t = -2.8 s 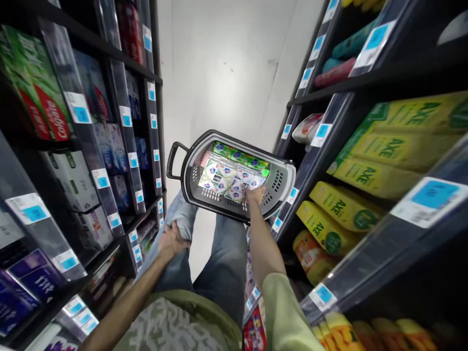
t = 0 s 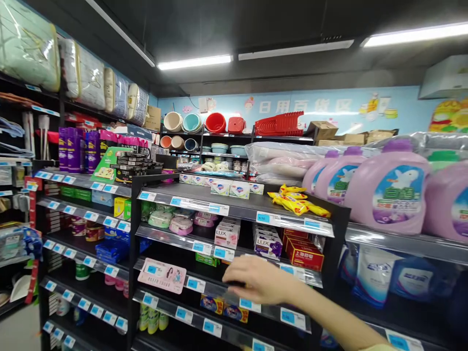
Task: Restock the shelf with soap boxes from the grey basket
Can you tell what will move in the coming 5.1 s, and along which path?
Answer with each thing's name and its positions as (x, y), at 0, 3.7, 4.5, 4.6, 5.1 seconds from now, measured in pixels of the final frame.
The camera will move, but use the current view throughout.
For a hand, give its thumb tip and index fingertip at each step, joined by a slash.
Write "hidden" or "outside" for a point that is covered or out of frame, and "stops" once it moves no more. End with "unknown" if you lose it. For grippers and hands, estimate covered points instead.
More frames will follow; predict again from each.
right hand: (231, 295)/(223, 289) outside outside outside outside

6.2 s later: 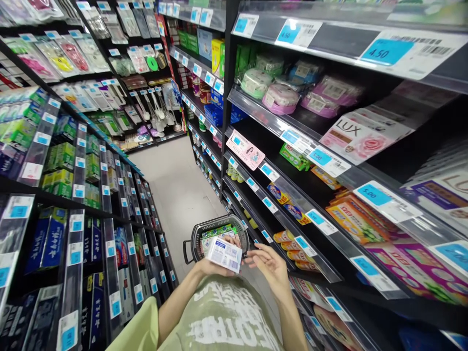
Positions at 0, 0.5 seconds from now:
white and blue soap box: (225, 254) (236, 253)
left hand: (233, 276)/(232, 246) (235, 263)/(236, 242)
right hand: (254, 257)/(253, 245) (269, 247)/(260, 239)

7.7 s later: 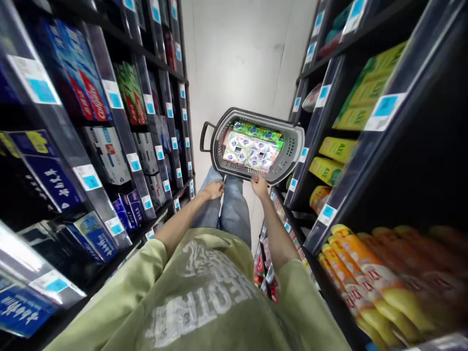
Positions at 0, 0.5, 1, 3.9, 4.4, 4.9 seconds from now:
white and green soap box: hidden (235, 139) (236, 142) hidden hidden outside
left hand: (221, 190)/(222, 187) (229, 164)/(230, 164) (237, 151)/(229, 143) unknown
right hand: (252, 179)/(252, 175) (258, 165)/(260, 160) (259, 166)/(260, 162) unknown

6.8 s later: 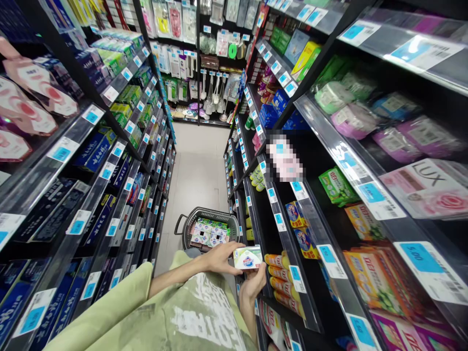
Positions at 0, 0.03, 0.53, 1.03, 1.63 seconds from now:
white and green soap box: (248, 257) (248, 258) (247, 258) (231, 247) (226, 242)
right hand: (264, 262)/(255, 260) (264, 262)/(255, 260) (263, 262)/(254, 263) (237, 262)/(238, 252) (229, 257)/(234, 250)

